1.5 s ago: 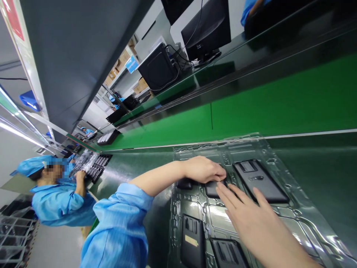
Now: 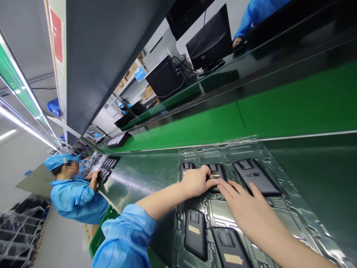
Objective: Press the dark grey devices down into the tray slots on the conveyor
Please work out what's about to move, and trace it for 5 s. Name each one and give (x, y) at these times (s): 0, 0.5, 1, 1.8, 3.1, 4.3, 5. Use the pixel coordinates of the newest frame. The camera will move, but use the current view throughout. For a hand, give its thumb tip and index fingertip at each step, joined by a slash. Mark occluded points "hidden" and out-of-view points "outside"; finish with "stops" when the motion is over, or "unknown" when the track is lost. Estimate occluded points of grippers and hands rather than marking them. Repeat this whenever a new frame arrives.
beige tape strip: (215, 176) (218, 176) (218, 175) (175, 167) hidden hidden hidden
left hand: (219, 181)/(208, 175) (213, 173)/(211, 175) (213, 175)/(212, 175) (174, 162)/(175, 169) (184, 177)/(187, 175) (192, 175)/(194, 174) (192, 177)/(196, 176)
right hand: (236, 199)/(216, 185) (237, 199)/(216, 184) (236, 199)/(216, 184) (230, 197)/(217, 186) (186, 172)/(190, 181) (197, 191)/(193, 181) (201, 193)/(194, 183)

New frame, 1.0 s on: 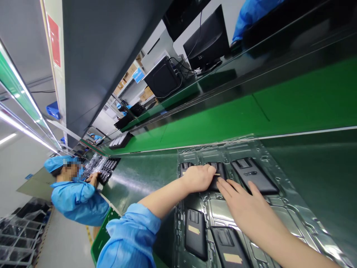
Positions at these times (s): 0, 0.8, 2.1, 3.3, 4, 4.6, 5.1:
beige tape strip: (217, 174) (175, 167) hidden hidden hidden hidden hidden
left hand: (212, 175)/(211, 175) (173, 163)/(175, 170) (184, 177)/(187, 175) (192, 175)/(194, 174) (191, 177)/(196, 176) (195, 177)/(194, 180) (190, 177)/(190, 180)
right hand: (235, 197)/(215, 184) (228, 196)/(216, 185) (185, 172)/(189, 181) (196, 191)/(193, 181) (200, 193)/(194, 183) (203, 195)/(194, 185) (202, 196)/(193, 185)

